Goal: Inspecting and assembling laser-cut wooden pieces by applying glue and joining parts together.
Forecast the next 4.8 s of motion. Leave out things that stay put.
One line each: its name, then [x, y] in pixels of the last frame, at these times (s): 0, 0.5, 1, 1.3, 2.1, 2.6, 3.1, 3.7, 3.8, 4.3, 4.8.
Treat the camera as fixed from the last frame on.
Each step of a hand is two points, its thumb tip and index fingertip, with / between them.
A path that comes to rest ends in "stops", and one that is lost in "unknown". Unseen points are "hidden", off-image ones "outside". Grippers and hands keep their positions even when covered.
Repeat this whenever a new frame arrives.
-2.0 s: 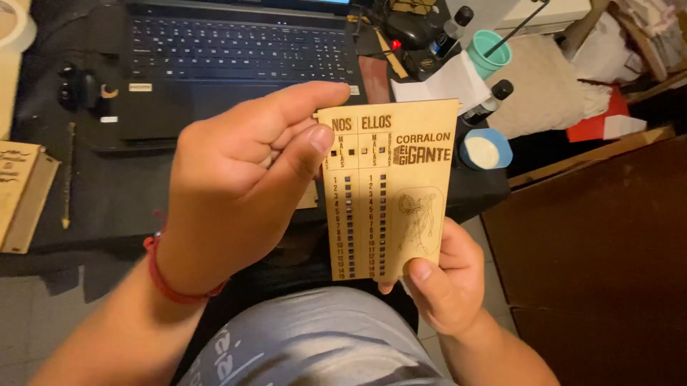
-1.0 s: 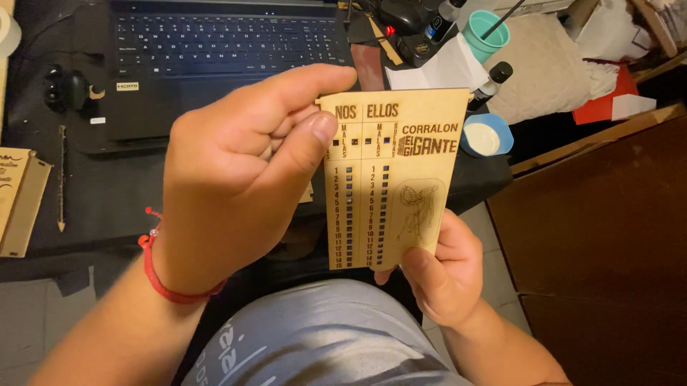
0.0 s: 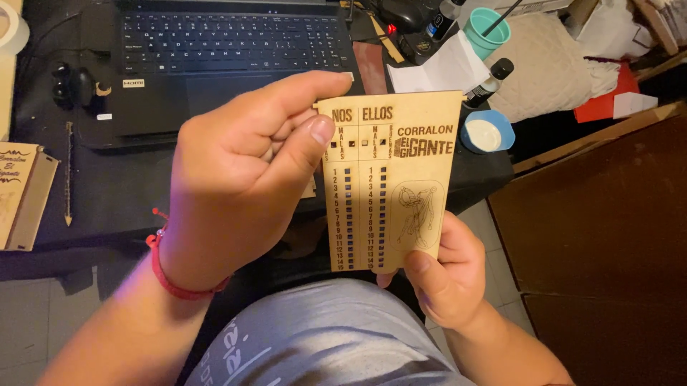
engraved wooden scoreboard panel: [386, 181] [383, 182] [384, 183] [386, 183] [405, 163] [439, 153] [394, 172] [399, 190] stops
left hand: [324, 126]/[338, 84] [321, 127]/[335, 87] [322, 129]/[337, 87] [323, 134]/[338, 90] [327, 191]/[333, 78] [353, 171]/[342, 63] [357, 169]/[345, 66] [359, 173]/[349, 68] [360, 172]/[350, 67] [366, 176]/[355, 70] [367, 174]/[357, 73]
right hand: [416, 256]/[400, 241] [415, 256]/[396, 236] [412, 254]/[394, 243] [409, 250]/[395, 240] [469, 186]/[469, 167] [492, 199]/[484, 184] [429, 230]/[417, 208] [423, 253]/[414, 236] [420, 254]/[414, 236] [424, 254]/[420, 235] [421, 246]/[418, 240]

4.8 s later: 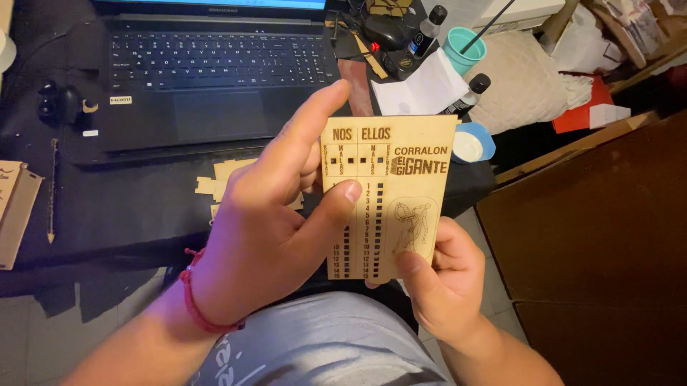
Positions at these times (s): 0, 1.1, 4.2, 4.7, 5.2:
engraved wooden scoreboard panel: [384, 197] [358, 205] hidden hidden [307, 162]
left hand: [350, 184]/[338, 89] [366, 169]/[335, 136] [215, 178]/[234, 169] [210, 179]/[227, 172] [212, 180]/[222, 168]
right hand: [406, 253]/[403, 248] [350, 261]/[351, 250] unknown

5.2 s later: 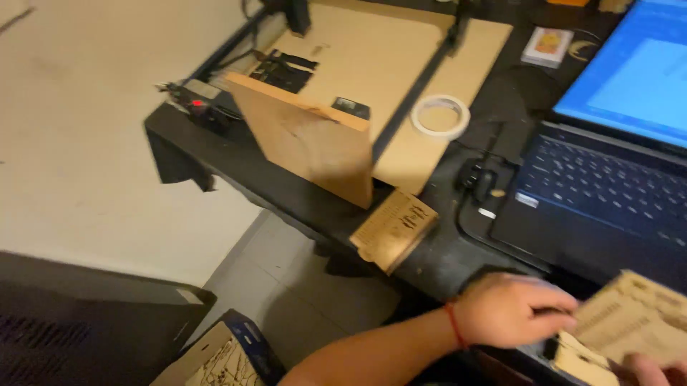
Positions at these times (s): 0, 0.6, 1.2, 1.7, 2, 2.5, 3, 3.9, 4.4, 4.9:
engraved wooden scoreboard panel: [635, 327] [624, 314] [635, 316] stops
right hand: [632, 357]/[642, 375] [635, 357]/[636, 347] [639, 362]/[639, 348] [643, 359]/[641, 344] stops

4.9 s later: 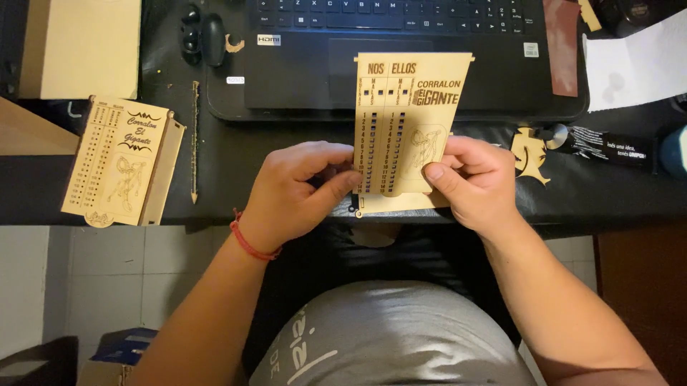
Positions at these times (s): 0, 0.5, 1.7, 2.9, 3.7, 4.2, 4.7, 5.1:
left hand: [358, 172]/[362, 159] [357, 175]/[361, 158] [354, 174]/[360, 163] [356, 172]/[361, 173] [353, 175]/[357, 161] [361, 176]/[358, 168] [359, 174]/[359, 162] [360, 174]/[360, 163]

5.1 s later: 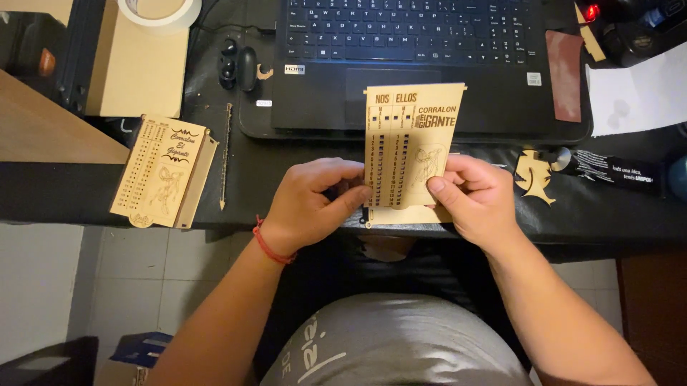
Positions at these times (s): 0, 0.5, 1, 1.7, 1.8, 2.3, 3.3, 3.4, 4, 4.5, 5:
engraved wooden scoreboard panel: [410, 146] [407, 147] [408, 146] [407, 145] [406, 144] [409, 142] [416, 282] [378, 270] [267, 198] stops
narrow wooden strip with ring tab: [408, 216] [408, 216] [408, 216] [408, 216] [408, 216] [408, 216] [408, 216] [408, 216] [412, 215] [427, 215] [432, 224]
left hand: [369, 189]/[370, 179] [369, 187]/[370, 176] [369, 187]/[368, 177] [370, 186]/[369, 172] [369, 186]/[368, 172] [366, 183]/[367, 172] [390, 281]/[384, 272] [346, 262]/[336, 267] [253, 226]/[275, 232] [376, 254]/[378, 230] [409, 213]/[403, 205]
right hand: [430, 177]/[427, 163] [430, 179]/[425, 165] [432, 179]/[427, 165] [430, 177]/[427, 162] [430, 178]/[426, 163] [431, 177]/[426, 163] [468, 270]/[455, 266] [467, 267]/[458, 256] [442, 225]/[439, 201] [452, 235]/[462, 211] [465, 244]/[469, 229]

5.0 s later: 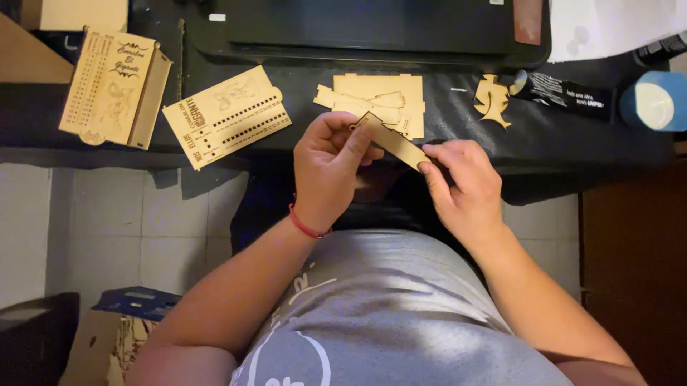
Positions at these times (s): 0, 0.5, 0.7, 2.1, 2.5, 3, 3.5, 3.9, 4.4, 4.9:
narrow wooden strip with ring tab: [391, 142] [400, 150] [395, 146] [395, 158] [369, 156] [361, 153] [374, 169] [272, 88] [188, 43] [178, 28]
left hand: [367, 126]/[362, 120] [376, 124]/[376, 122] [374, 126]/[385, 108] [298, 104]/[346, 89] [309, 101]/[353, 87] [358, 128]/[380, 123] [390, 158]/[392, 142] [270, 125]/[279, 103] [159, 72]/[170, 56] [198, 41]/[182, 44]
right hand: [423, 163]/[427, 147] [408, 174]/[415, 174] [406, 178]/[409, 176] [407, 196]/[444, 122] [388, 186]/[421, 121] [418, 173]/[426, 134] [477, 166]/[478, 146] [437, 172]/[434, 152] [439, 182]/[435, 163] [434, 185]/[430, 164]

